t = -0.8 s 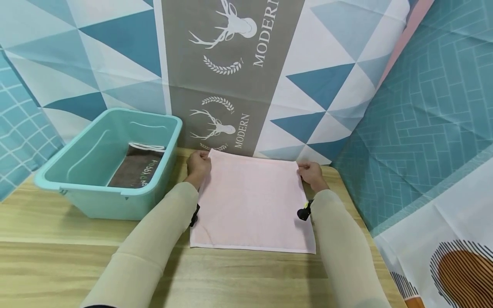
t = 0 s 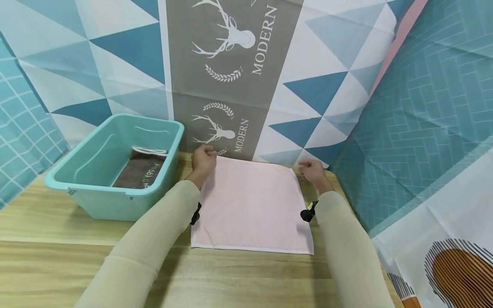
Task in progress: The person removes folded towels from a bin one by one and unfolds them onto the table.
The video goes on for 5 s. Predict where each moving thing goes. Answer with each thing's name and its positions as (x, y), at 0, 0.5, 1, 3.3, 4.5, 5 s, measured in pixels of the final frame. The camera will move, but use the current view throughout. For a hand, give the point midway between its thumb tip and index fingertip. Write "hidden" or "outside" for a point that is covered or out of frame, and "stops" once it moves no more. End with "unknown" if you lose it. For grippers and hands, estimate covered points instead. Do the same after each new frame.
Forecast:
left hand: (208, 150) (219, 129) (221, 103) unknown
right hand: (296, 166) (286, 155) (263, 148) (158, 174) stops

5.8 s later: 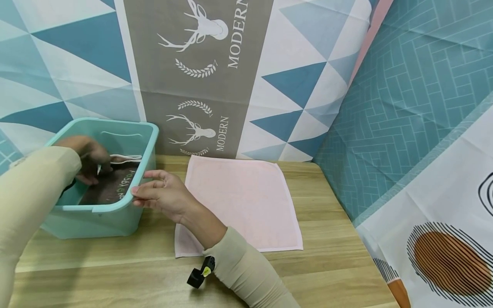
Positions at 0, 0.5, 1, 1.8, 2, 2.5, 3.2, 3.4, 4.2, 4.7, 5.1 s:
brown and green-striped panda towel: (112, 183) (115, 184) (115, 184) (103, 183) (100, 183) (96, 176) (86, 151) (82, 139) (140, 113) (169, 149) (194, 180)
left hand: (100, 175) (109, 175) (111, 178) (115, 169) (113, 167) (116, 149) (111, 122) (110, 105) (150, 76) (181, 111) (203, 145)
right hand: (129, 185) (128, 185) (129, 185) (128, 185) (128, 185) (128, 184) (127, 184) (127, 185) (157, 184) (207, 188) (241, 184)

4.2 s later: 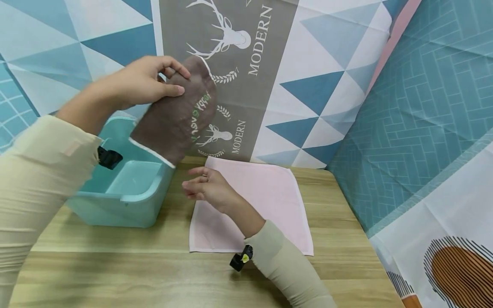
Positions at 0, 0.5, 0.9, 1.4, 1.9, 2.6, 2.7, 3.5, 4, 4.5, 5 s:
brown and green-striped panda towel: (176, 113) (201, 146) (218, 174) (233, 201) (212, 218) (215, 227) (214, 228) (215, 227) (205, 233) (194, 237) (194, 242)
left hand: (180, 81) (205, 113) (224, 146) (226, 174) (194, 201) (194, 214) (194, 210) (198, 214) (188, 219) (177, 224) (166, 234)
right hand: (179, 181) (224, 187) (256, 186) (266, 191) (266, 193) (266, 192) (263, 193) (227, 208) (218, 217) (209, 225) (212, 220)

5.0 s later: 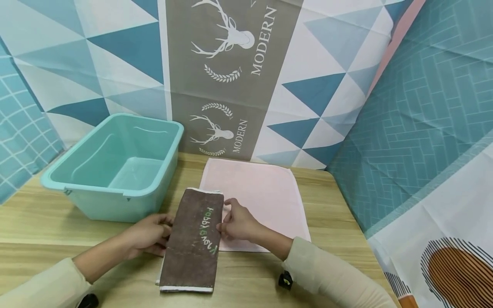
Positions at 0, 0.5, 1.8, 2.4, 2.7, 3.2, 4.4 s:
brown and green-striped panda towel: (195, 239) (195, 239) (213, 239) stops
left hand: (167, 230) (166, 238) (168, 241) (167, 241) (167, 242) (168, 243) (169, 247)
right hand: (213, 217) (180, 231) (248, 232) (256, 235) (233, 227) (190, 224) (176, 230)

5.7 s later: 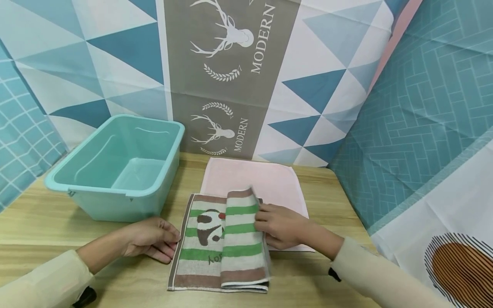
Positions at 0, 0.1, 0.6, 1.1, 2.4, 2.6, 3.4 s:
brown and green-striped panda towel: (223, 240) (229, 239) (247, 241) (259, 242) stops
right hand: (258, 234) (268, 235) (307, 239) (333, 242) (338, 246) (334, 249) unknown

